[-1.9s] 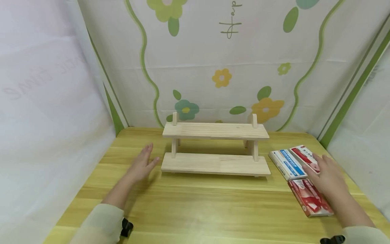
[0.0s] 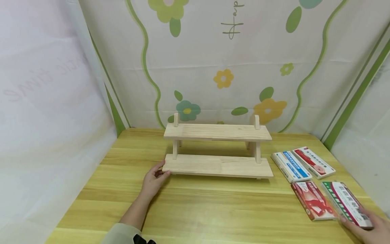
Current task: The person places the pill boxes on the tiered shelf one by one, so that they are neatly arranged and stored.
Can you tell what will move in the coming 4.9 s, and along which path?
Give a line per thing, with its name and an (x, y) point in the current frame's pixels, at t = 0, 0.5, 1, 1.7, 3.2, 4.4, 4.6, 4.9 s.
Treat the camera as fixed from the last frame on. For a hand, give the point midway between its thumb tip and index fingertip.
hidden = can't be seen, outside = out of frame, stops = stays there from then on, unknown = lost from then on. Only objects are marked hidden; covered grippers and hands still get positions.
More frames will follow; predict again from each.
white pill box with green and magenta stripes: (346, 204) (342, 194) (338, 183) (303, 148) (215, 129) (196, 130) stops

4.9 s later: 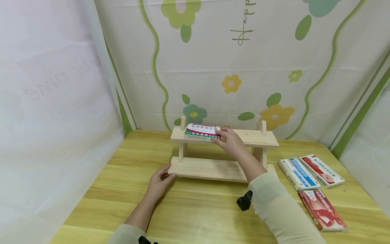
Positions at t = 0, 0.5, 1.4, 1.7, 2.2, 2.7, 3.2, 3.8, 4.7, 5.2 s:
red pill box: (322, 210) (322, 210) (322, 210) (322, 210) (322, 210) (322, 210) (322, 210) (320, 209) (319, 209) (320, 202)
right hand: (215, 135) (217, 133) (238, 137) (251, 142) (275, 155) (297, 172) (318, 189) (326, 208) (324, 214) (326, 206)

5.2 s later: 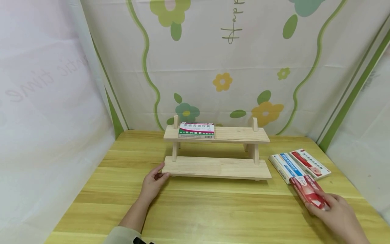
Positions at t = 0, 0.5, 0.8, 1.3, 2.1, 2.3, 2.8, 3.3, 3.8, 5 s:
red pill box: (310, 192) (302, 174) (293, 163) (272, 146) (244, 133) (239, 133) (234, 134) (235, 133) stops
right hand: (315, 198) (308, 180) (298, 168) (276, 151) (247, 138) (243, 138) (240, 140) (242, 139) (245, 135) (264, 136)

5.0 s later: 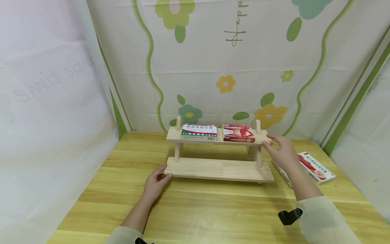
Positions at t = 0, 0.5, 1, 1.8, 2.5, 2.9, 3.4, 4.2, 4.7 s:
blue and white pill box: (284, 176) (284, 176) (284, 176) (292, 171) (292, 171) (292, 171) (292, 170) (301, 153) (299, 138)
right hand: (267, 138) (287, 151) (300, 166) (301, 177) (300, 181) (300, 181) (303, 179) (312, 164) (313, 150)

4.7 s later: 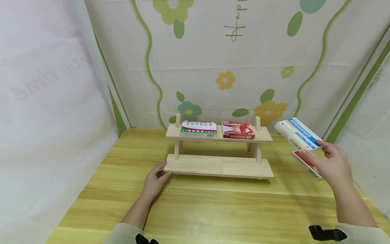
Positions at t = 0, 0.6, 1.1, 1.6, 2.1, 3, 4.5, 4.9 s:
blue and white pill box: (299, 135) (272, 125) (245, 129) (220, 138) (204, 150) (195, 166) (194, 162) (194, 162)
right hand: (313, 147) (286, 136) (259, 139) (235, 147) (218, 159) (206, 172) (215, 165) (233, 162)

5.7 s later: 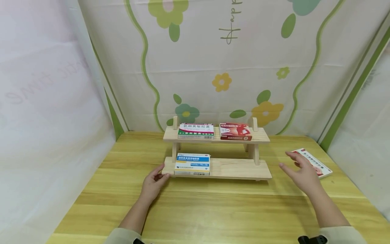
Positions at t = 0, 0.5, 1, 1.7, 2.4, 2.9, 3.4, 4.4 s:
white pill box with red stripe: (313, 163) (313, 163) (310, 163) (310, 163) (310, 164) (310, 163) (308, 149) (278, 130)
right hand: (285, 159) (307, 163) (320, 166) (322, 170) (322, 172) (322, 170) (321, 159) (294, 142)

